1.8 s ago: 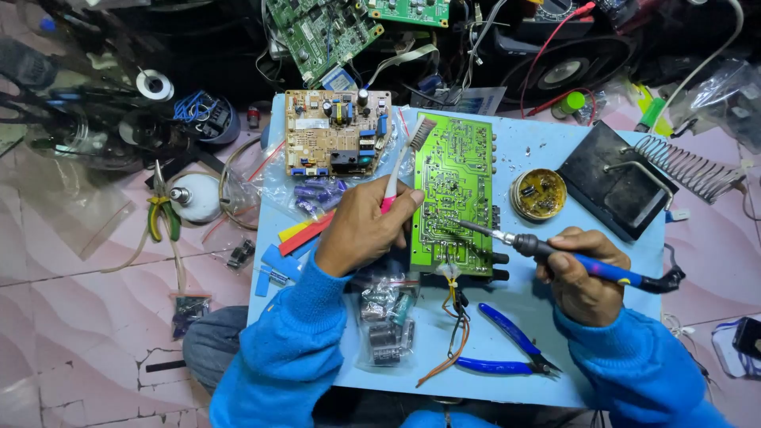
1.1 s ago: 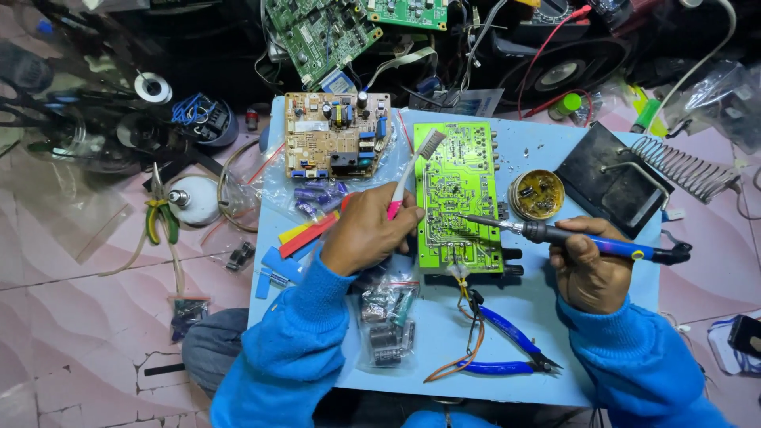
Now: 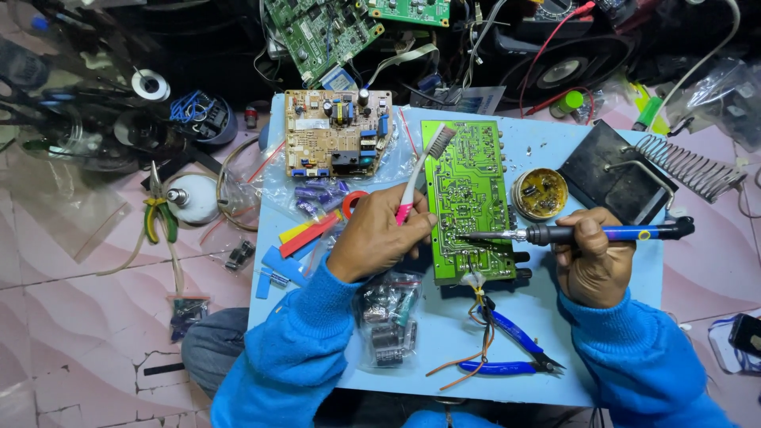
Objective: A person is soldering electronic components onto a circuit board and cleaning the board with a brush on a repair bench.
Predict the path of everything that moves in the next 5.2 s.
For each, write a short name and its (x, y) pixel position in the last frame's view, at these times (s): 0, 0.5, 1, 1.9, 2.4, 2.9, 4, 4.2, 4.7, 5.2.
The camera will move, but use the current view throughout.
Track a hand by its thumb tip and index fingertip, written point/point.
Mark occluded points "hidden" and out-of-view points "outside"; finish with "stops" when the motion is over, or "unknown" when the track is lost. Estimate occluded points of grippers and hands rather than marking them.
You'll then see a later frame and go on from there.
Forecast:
blue soldering iron: (567, 234) (562, 237) (568, 234) (562, 236) (567, 235) (563, 241) (576, 232) (593, 227) (586, 234) (585, 235)
pink and white toothbrush: (413, 178) (416, 182) (415, 180) (417, 182) (417, 181) (416, 181) (416, 190) (396, 201) (396, 257) (384, 232)
left hand: (433, 221)/(427, 223) (433, 223)/(429, 225) (432, 219)/(427, 221) (435, 221)/(430, 223) (436, 221)/(431, 223) (435, 221)/(430, 223) (424, 199)/(406, 207) (392, 217)/(396, 200) (392, 274)/(397, 238) (383, 255)/(382, 231)
right hand: (589, 220)/(570, 226) (583, 222)/(563, 225) (595, 219)/(570, 223) (584, 223)/(564, 226) (590, 221)/(570, 225) (582, 234)/(566, 229) (603, 235)/(582, 224) (624, 234)/(602, 221) (613, 238)/(593, 225) (614, 239)/(590, 225)

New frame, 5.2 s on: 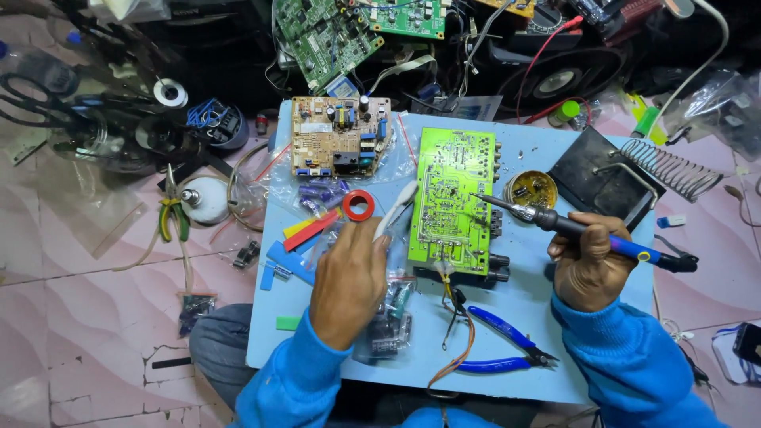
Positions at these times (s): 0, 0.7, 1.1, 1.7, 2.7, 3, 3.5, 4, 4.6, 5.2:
blue soldering iron: (574, 229) (564, 237) (560, 236) (592, 233) (624, 227) (636, 230) (553, 304) (546, 290) stops
pink and white toothbrush: (384, 222) (403, 181) stops
left hand: (383, 243)/(382, 221) (427, 211)/(426, 213) stops
right hand: (600, 232)/(580, 221) (588, 228)/(572, 231) (583, 226)/(565, 227) (621, 222)/(601, 225) (643, 214)/(636, 224) (670, 223)/(654, 230) (542, 314)/(551, 288) (532, 300)/(541, 276) stops

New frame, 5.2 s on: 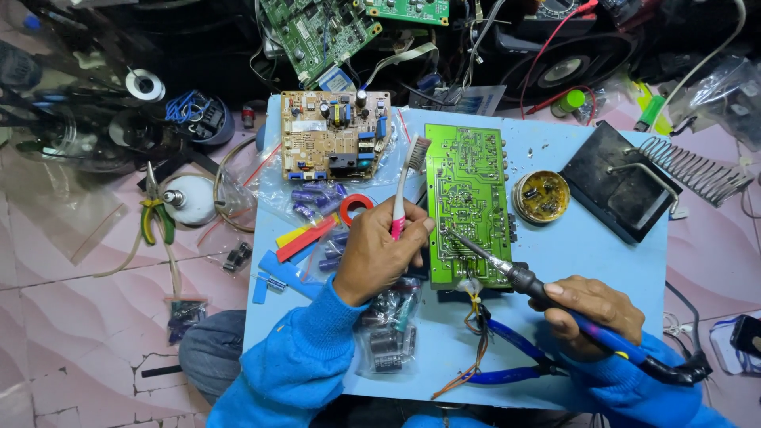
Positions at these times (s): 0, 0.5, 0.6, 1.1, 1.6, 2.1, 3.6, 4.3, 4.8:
green circuit board with knobs and wires: (467, 207) (468, 207) (467, 208) (468, 207) (468, 207) (469, 207) (462, 221) stops
blue soldering iron: (556, 303) (554, 303) (553, 303) (562, 305) (558, 304) (558, 301) (550, 272) (536, 264) (532, 262)
pink and white toothbrush: (400, 190) (400, 190) (400, 191) (402, 190) (400, 190) (401, 190) (397, 250) (406, 275) (398, 282)
left hand: (430, 228)/(427, 228) (431, 229)/(427, 229) (431, 228)/(427, 230) (430, 228)/(427, 230) (431, 228)/(428, 230) (431, 228)/(428, 230) (385, 275)/(391, 237) (403, 294)/(398, 273) (389, 305)/(393, 283)
right hand: (547, 320)/(554, 288) (543, 321)/(550, 289) (543, 320)/(550, 289) (552, 317)/(561, 288) (547, 315)/(556, 289) (547, 311)/(555, 287) (524, 289)/(529, 261) (514, 285)/(513, 254) (509, 288)/(512, 261)

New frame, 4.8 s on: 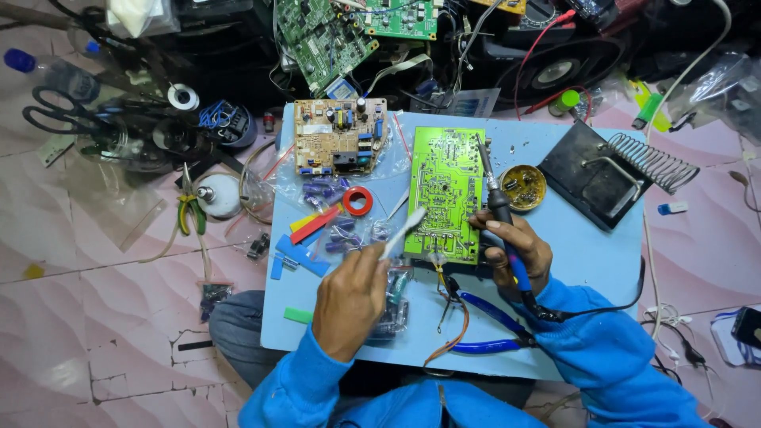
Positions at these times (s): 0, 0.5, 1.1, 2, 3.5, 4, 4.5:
green circuit board with knobs and wires: (445, 195) (443, 195) (447, 189) (457, 186) stops
blue soldering iron: (505, 228) (543, 232) (580, 199) (545, 222) (538, 228) (544, 226) (538, 229)
pink and white toothbrush: (389, 246) (405, 167) (401, 161) stops
left hand: (381, 267)/(384, 247) (409, 191)/(394, 200) (412, 186)/(413, 185) (419, 194)/(422, 185) stops
right hand: (486, 252)/(488, 228) (550, 256)/(544, 216) (605, 193)/(588, 192) (561, 219)/(561, 217) (551, 225)/(548, 218) (557, 221)/(553, 217) (551, 228)/(548, 220)

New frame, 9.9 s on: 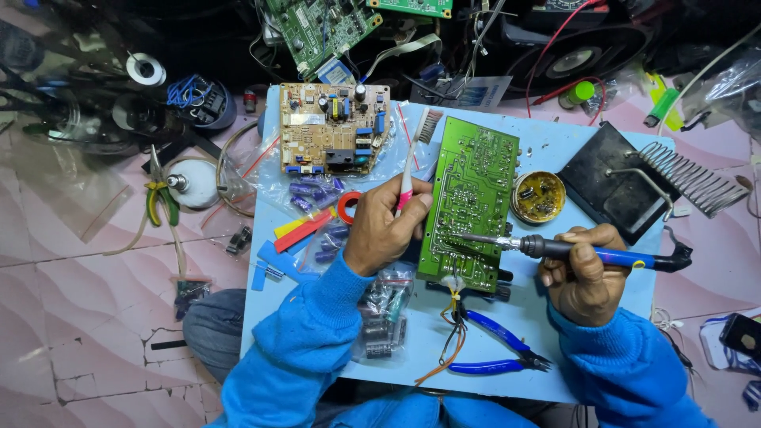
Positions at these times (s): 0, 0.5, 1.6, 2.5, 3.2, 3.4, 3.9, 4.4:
blue soldering iron: (564, 250) (578, 246) (551, 246) (584, 231) (567, 245) (563, 243) (567, 244) (560, 243)
pink and white toothbrush: (408, 166) (407, 166) (425, 182) (399, 175) (404, 180) stops
left hand: (426, 203)/(431, 196) (420, 194)/(423, 190) (414, 188)/(415, 187) (425, 189)/(399, 180) (417, 209)/(421, 209) (421, 211)/(425, 213) stops
right hand: (582, 249)/(574, 242) (598, 242)/(595, 239) (529, 244)/(536, 242) (596, 229)/(588, 223) (584, 235)/(572, 234) (580, 235)/(568, 234) (585, 235)/(572, 234) (578, 235)/(563, 233)

